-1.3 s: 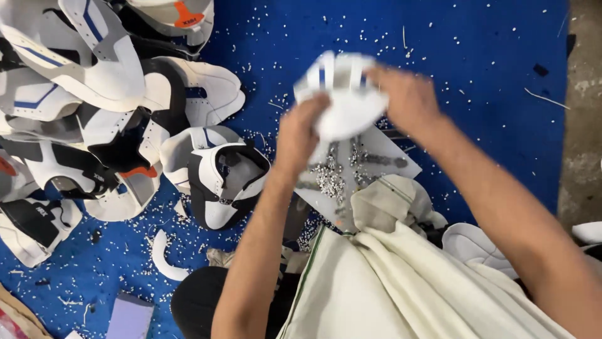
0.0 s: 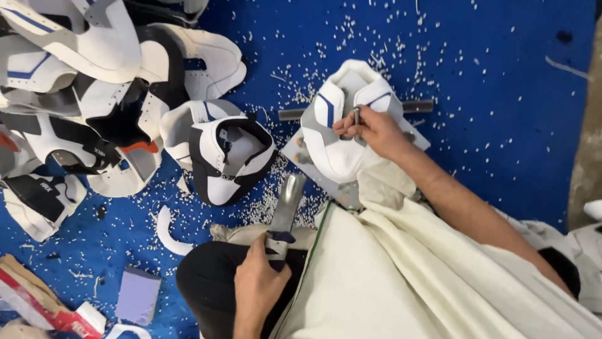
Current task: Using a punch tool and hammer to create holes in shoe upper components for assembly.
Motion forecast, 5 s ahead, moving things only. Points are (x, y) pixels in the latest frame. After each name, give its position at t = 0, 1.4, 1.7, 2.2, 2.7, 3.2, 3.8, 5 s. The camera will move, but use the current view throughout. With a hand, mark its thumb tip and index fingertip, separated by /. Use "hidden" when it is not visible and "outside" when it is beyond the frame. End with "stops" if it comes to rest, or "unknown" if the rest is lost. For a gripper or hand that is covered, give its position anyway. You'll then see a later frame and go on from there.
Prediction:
metal hole punch: (357, 117) hidden (359, 98) (358, 97) (362, 90) (366, 75) (340, 109) (329, 132)
flat metal hammer bar with wrapped handle: (284, 218) (334, 160) (285, 268) (312, 215) (308, 239) (263, 192) (288, 183) (318, 175)
left hand: (287, 264)/(265, 232) (337, 208)/(317, 194) (333, 214)/(300, 200) (333, 197)/(314, 195) (332, 205)/(312, 195) (329, 223)/(296, 211) (315, 217)/(294, 211) (325, 207)/(309, 195)
right hand: (351, 127)/(350, 128) (361, 132)/(354, 128) (351, 103)/(346, 104) (351, 102)/(348, 104) (355, 92)/(352, 93) (362, 71)/(356, 77) (340, 100)/(335, 103) (332, 131)/(322, 125)

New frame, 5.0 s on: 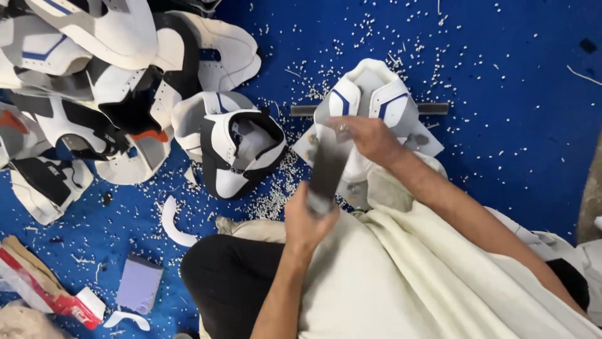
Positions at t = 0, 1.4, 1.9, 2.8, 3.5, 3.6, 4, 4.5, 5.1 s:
white shoe upper with blue stripes: (365, 115) (365, 115) (365, 115) (328, 90) (116, 153) (22, 124) (33, 118) hidden hidden
metal hole punch: (342, 128) (351, 88) (348, 72) (411, 84) (364, 143) (364, 142) (443, 108) (455, 120) hidden
flat metal hammer bar with wrapped handle: (326, 171) (299, 217) (262, 273) (302, 201) stops
black and white shoe upper: (242, 153) (242, 153) (242, 153) (242, 153) (138, 188) (60, 169) (59, 148) hidden hidden
white and grey shoe upper: (198, 115) (198, 115) (198, 115) (198, 115) (48, 175) outside hidden hidden hidden
white square cutting board: (365, 153) (365, 153) (365, 153) (365, 153) (365, 153) (365, 153) (357, 121) (392, 117) (390, 109)
dark metal strip: (369, 110) (369, 110) (369, 110) (369, 110) (369, 110) (369, 110) (359, 95) (377, 98) (380, 98)
left hand: (336, 204)/(319, 190) (323, 194)/(308, 189) (331, 209)/(289, 188) (314, 114)/(266, 90) (136, 170)/(92, 162) (28, 150)/outside (318, 132)/(289, 96) (342, 129)/(324, 104) (324, 130)/(312, 105)
right hand: (345, 127)/(336, 120) (348, 91)/(344, 94) (345, 74)/(344, 79) (391, 88)/(386, 75) (351, 149)/(344, 149) (352, 148)/(345, 148) (421, 109)/(428, 94) (433, 124)/(445, 119) outside

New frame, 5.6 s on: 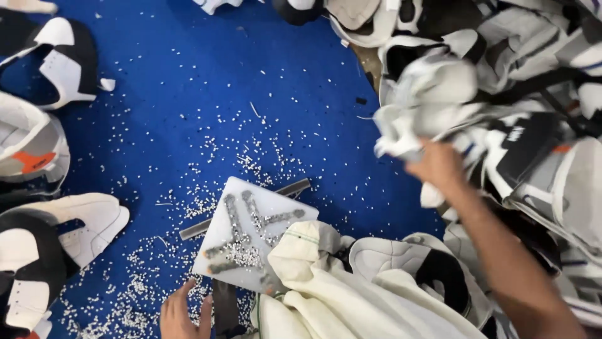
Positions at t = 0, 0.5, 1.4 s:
metal hole punch: hidden (367, 220) outside
bunch of white shoe uppers with orange heel tab: (423, 105) (241, 237) (241, 237)
left hand: (207, 297)/(190, 280) (212, 315)/(203, 297) (200, 281)/(195, 268)
right hand: (407, 165)/(415, 141) (345, 224)/(344, 191) outside

